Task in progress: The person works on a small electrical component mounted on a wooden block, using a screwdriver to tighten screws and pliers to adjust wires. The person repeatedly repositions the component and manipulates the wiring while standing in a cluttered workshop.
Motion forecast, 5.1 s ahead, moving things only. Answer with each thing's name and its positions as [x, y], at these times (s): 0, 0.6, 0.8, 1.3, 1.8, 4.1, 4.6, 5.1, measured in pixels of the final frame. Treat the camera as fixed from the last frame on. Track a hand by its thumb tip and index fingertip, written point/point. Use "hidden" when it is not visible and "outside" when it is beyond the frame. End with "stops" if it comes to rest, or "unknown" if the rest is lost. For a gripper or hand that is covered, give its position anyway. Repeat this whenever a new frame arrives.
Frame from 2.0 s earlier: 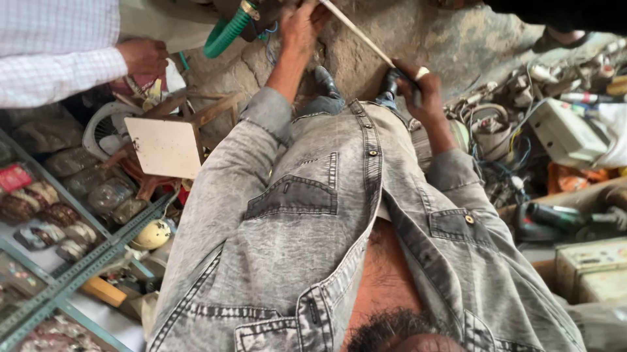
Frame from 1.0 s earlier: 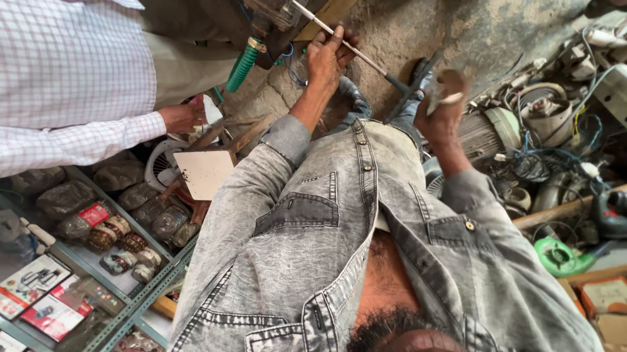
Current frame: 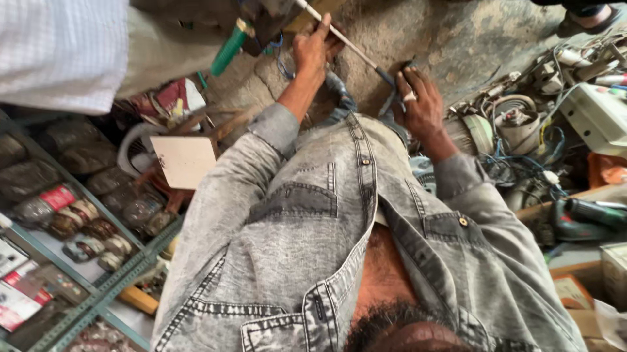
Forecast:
T-handle socket wrench: [357, 51] [352, 45] [360, 51] [347, 48] [341, 58] hidden hidden hidden
wooden-handled hammer: hidden hidden hidden hidden hidden hidden [367, 23] [311, 78]
right hand: [401, 96]/[407, 81] [384, 74]/[389, 52] [403, 79]/[421, 53] [371, 90]/[373, 60] [374, 109]/[376, 84] unknown

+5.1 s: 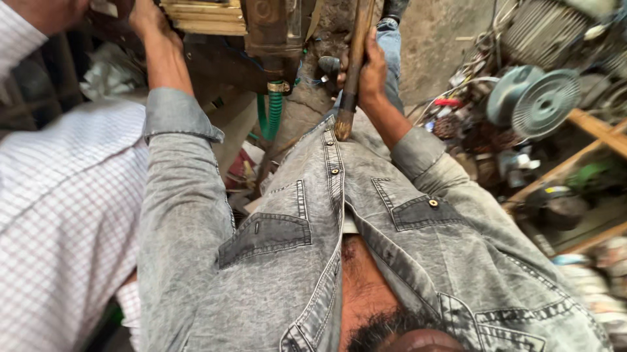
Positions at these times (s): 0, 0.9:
wooden-handled hammer: [357, 54] [330, 60]
right hand: [385, 31]/[357, 40] [345, 51]/[322, 58]

